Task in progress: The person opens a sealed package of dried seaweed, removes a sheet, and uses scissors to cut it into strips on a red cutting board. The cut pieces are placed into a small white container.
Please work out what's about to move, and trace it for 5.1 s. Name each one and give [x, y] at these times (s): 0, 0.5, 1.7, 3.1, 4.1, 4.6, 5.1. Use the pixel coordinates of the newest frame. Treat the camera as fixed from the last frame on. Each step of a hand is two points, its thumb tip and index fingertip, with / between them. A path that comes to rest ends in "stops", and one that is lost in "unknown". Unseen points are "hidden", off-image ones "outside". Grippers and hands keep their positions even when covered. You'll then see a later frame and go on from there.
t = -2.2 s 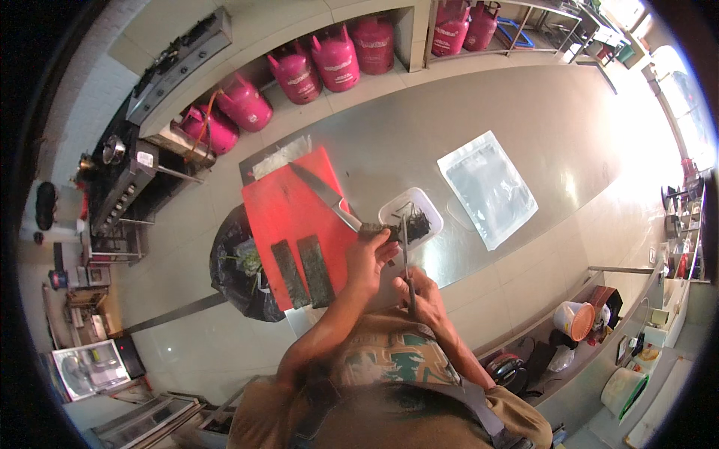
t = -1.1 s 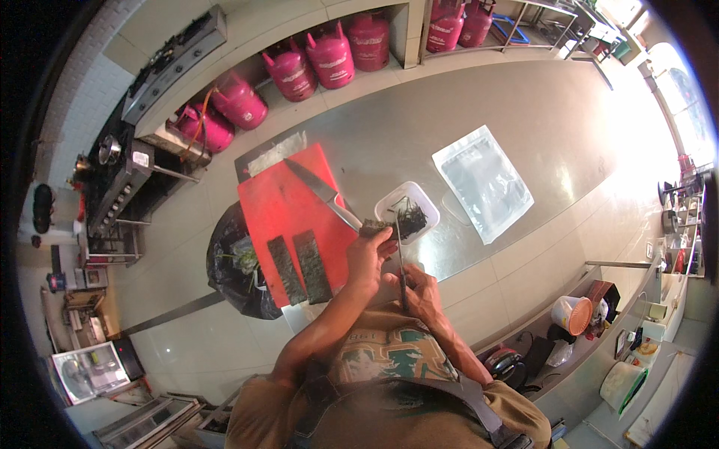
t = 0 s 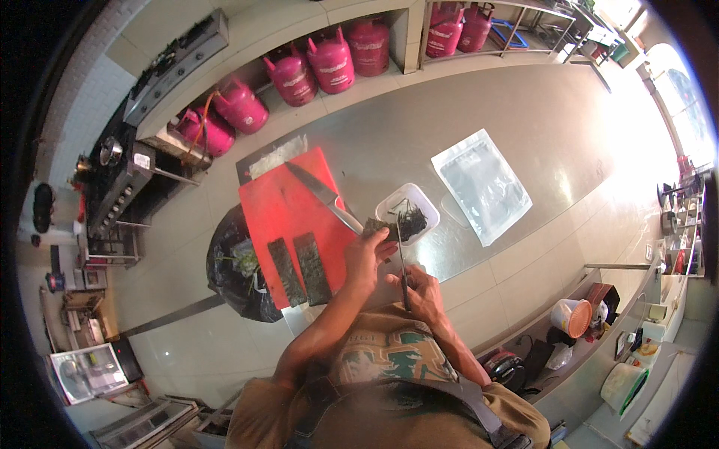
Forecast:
metal scissors with dark handles: [403, 268] [403, 267] [418, 274] [403, 269] stops
folded dried seaweed piece: [380, 229] [381, 231] [387, 258] [383, 234] [386, 229] stops
left hand: [384, 230]/[384, 228] [386, 232]/[386, 228] [393, 261]/[396, 258] [384, 235]/[386, 232] [385, 228]/[389, 228] stops
right hand: [390, 278]/[402, 281] [389, 277]/[402, 279] [408, 273]/[406, 247] [390, 275]/[399, 282] stops

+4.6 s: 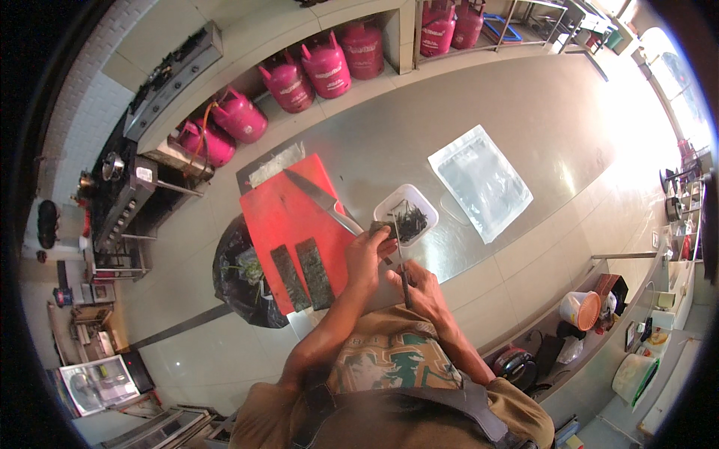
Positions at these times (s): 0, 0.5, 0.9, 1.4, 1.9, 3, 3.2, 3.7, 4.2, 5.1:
left hand: [384, 229]/[387, 228] [385, 229]/[388, 229] [384, 229]/[388, 228] [384, 229]/[386, 228] [386, 232]/[388, 230] [384, 231]/[384, 226] [383, 233]/[380, 225] stops

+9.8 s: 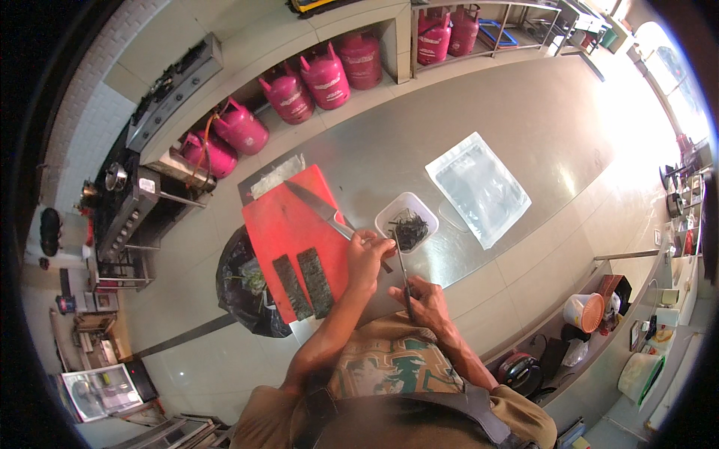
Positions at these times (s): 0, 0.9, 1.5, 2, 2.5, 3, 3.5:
metal scissors with dark handles: [404, 280] [410, 280] [443, 230] [427, 208] [346, 264] [340, 265] [340, 265]
small white plastic container: [407, 222] [407, 222] [405, 221] [391, 236] stops
left hand: [389, 241]/[373, 233] [396, 240]/[380, 228] [406, 233]/[401, 221] [297, 272]/[282, 269] [308, 275]/[289, 270] [295, 274]/[279, 261] [263, 266]/[276, 257]
right hand: [391, 291]/[406, 297] [397, 289]/[410, 295] [424, 247]/[442, 237] [419, 230]/[431, 210] [354, 288]/[363, 270] [306, 295]/[315, 282] [310, 303]/[317, 294]

